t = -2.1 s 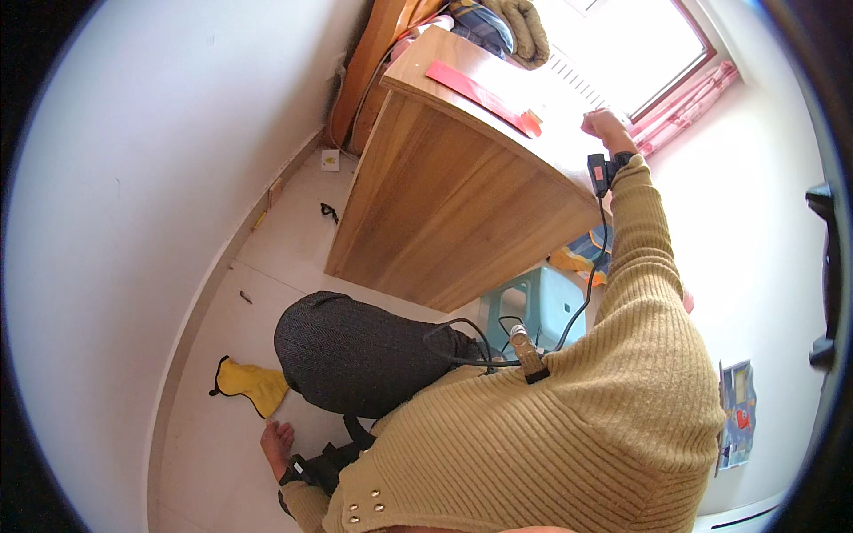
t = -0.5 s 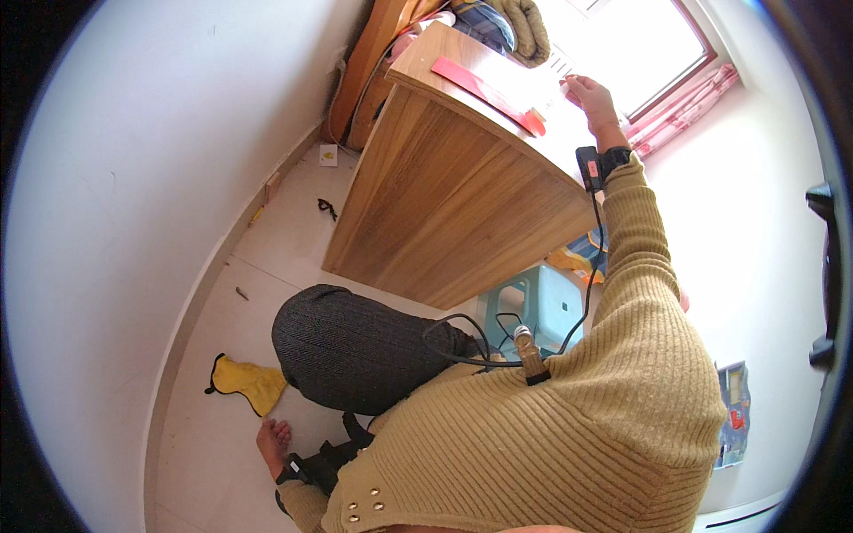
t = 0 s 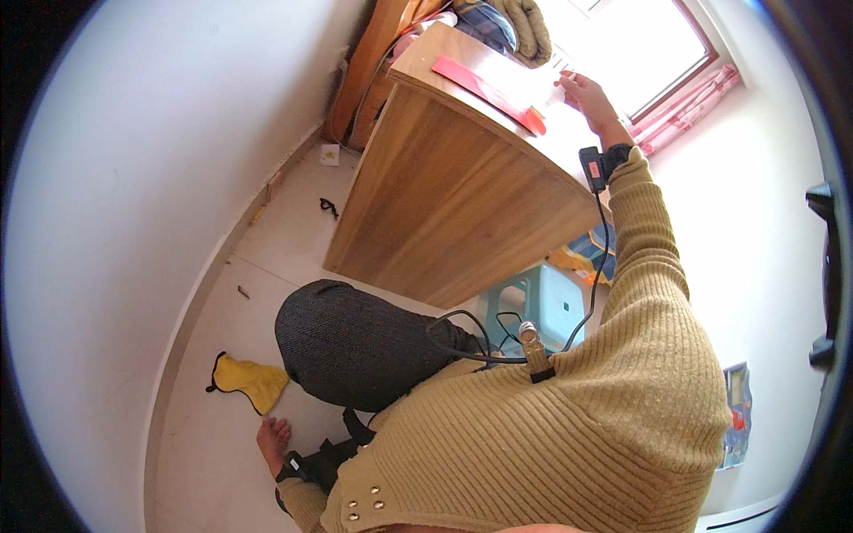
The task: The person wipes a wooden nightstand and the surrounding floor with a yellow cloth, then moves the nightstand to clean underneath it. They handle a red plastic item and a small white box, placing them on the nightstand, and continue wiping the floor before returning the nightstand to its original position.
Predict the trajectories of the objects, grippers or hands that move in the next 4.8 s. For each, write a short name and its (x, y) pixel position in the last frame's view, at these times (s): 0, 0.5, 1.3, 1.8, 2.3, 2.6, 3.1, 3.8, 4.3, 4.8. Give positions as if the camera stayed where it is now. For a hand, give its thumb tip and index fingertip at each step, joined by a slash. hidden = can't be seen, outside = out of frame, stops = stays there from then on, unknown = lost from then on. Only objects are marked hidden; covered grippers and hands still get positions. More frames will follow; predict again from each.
small white and gold box: (275, 185) (273, 185) (271, 184) (279, 193) (296, 184) (326, 149) (305, 173) (195, 271) (164, 303) (156, 305)
left hand: (262, 417)/(274, 419) (265, 417)/(276, 419) (255, 439)/(271, 438) (255, 448)/(276, 449) (255, 448)/(274, 448) (257, 454)/(276, 454) (257, 454)/(278, 455) (221, 359)/(200, 363) (206, 323)/(185, 323) (170, 348)/(185, 318)
right hand: (564, 76)/(559, 75) (603, 60)/(601, 61) (269, 194)/(273, 195) (277, 194)/(279, 193) (304, 195)/(310, 194) (329, 154)/(335, 149) (309, 173)/(311, 171) (203, 259)/(208, 267) (163, 291)/(170, 294) (160, 305)/(173, 311)

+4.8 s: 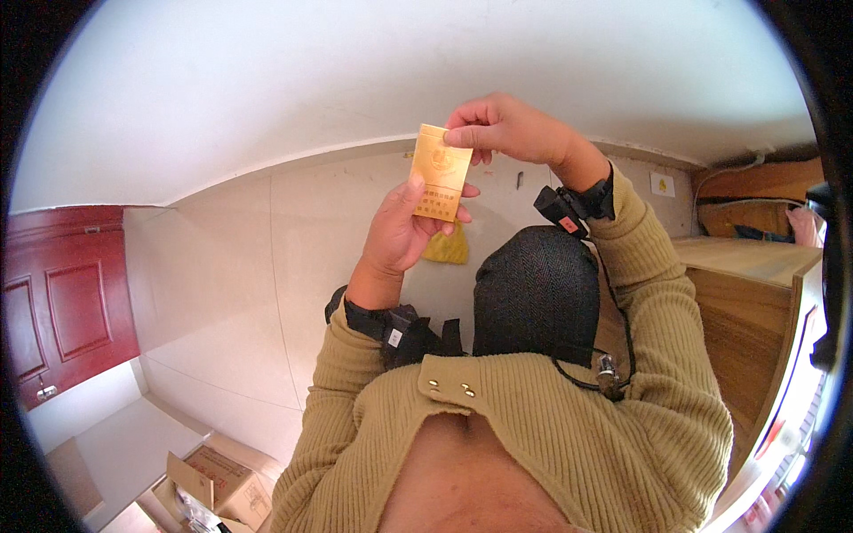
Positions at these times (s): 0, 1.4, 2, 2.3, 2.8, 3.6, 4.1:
small white and gold box: (440, 173) (431, 160) (443, 154) (440, 156) (438, 153) hidden hidden
left hand: (412, 172)/(455, 167) (452, 184)/(428, 148) (459, 182)/(418, 134) (458, 185)/(414, 139) (456, 184)/(410, 144) unknown
right hand: (448, 137)/(454, 152) (460, 134)/(437, 123) (447, 124)/(433, 121) (443, 117)/(432, 121) (442, 122)/(441, 119) (486, 97)/(489, 108) (529, 135)/(528, 140)

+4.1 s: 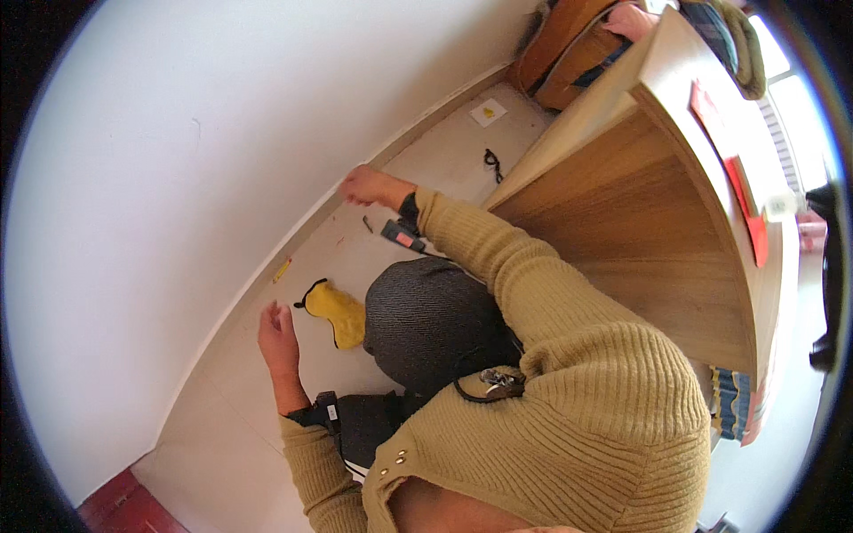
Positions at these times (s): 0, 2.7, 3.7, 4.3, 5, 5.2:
yellow cloth with black trim: (336, 312) (443, 147) (501, 87) (456, 102) (422, 147) (414, 137)
left hand: (288, 310)/(276, 303) (319, 289)/(306, 284) (330, 316)/(295, 298) (339, 308)/(299, 290) (312, 362)/(284, 359) (325, 373)/(291, 369)
right hand: (343, 194)/(346, 197) (451, 158)/(462, 156) (507, 74)/(516, 73) (466, 103)/(470, 101) (431, 137)/(442, 126) (425, 120)/(437, 111)

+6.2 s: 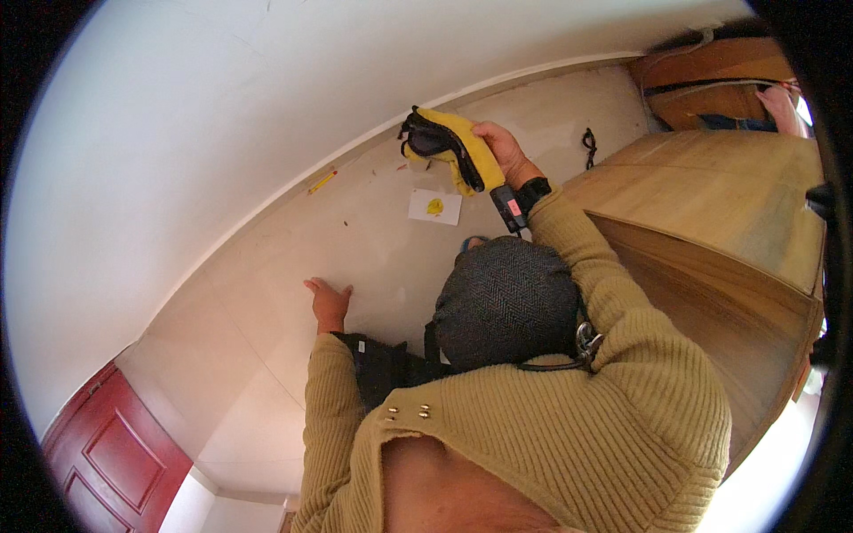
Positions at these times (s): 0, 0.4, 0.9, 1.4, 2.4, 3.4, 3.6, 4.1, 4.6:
yellow cloth with black trim: (446, 144) (522, 108) (555, 79) (412, 190) (632, 69) (587, 77) (567, 83) (591, 122) (532, 117)
left hand: (350, 289)/(310, 278) (348, 290)/(310, 277) (349, 292)/(307, 281) (349, 292)/(310, 282) (345, 311)/(301, 295) (352, 305)/(312, 288) stops
right hand: (474, 126)/(448, 124) (540, 94)/(544, 86) (558, 68)/(563, 62) (411, 154)/(407, 145) (647, 58)/(652, 57) (601, 65)/(604, 64) (581, 75)/(584, 73) (604, 123)/(618, 132) (550, 119)/(552, 106)

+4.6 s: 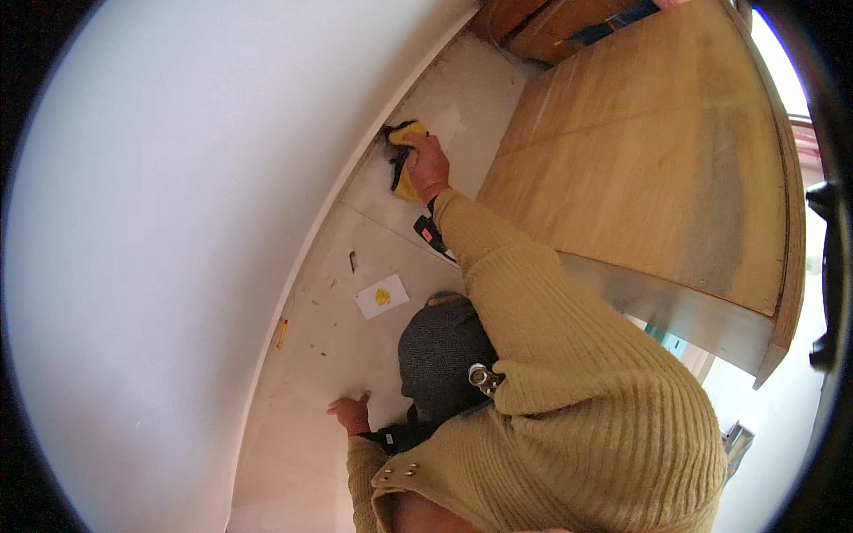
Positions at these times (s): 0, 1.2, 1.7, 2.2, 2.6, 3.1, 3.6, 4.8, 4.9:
yellow cloth with black trim: (405, 157) (502, 88) (494, 68) (468, 56) (464, 59) (479, 42) (463, 67) (518, 68) (519, 67)
left hand: (372, 394)/(333, 399) (345, 357)/(312, 369) (344, 360)/(321, 371) (344, 373)/(315, 380) (345, 369)/(317, 375) (343, 365)/(320, 375) (343, 370)/(315, 376) (335, 371)/(313, 380) (337, 375)/(310, 380)
right hand: (421, 147)/(415, 133) (497, 88)/(514, 82) (501, 59)/(504, 47) (477, 38)/(473, 28) (461, 54)/(454, 56) (485, 44)/(478, 36) (475, 46)/(466, 43) (526, 66)/(522, 64) (528, 67)/(522, 64)

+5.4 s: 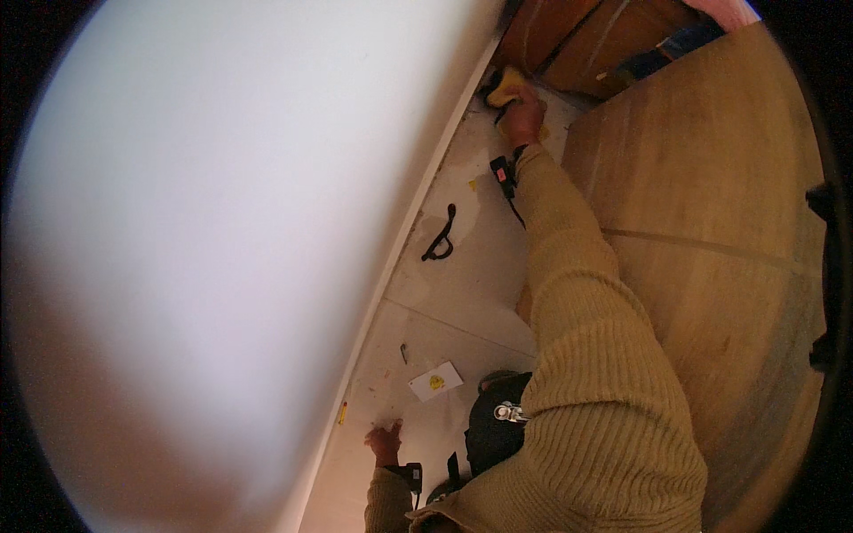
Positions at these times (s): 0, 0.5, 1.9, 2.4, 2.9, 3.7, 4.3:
yellow cloth with black trim: (505, 92) (480, 110) (479, 144) (493, 105) (457, 152) (395, 306) (390, 318)
black cord loop: (441, 239) (441, 239) (441, 239) (441, 239) (441, 239) (441, 239) (445, 323)
left hand: (402, 426)/(378, 427) (401, 424)/(374, 424) (409, 437)/(386, 442) (410, 442)/(392, 448) (408, 434)/(385, 440) (409, 425)/(382, 431) (409, 428)/(381, 434)
right hand: (511, 105)/(502, 94) (486, 109)/(478, 93) (500, 139)/(504, 135) (471, 114)/(491, 91) (455, 172)/(458, 165) (401, 303)/(392, 288) (401, 330)/(385, 321)

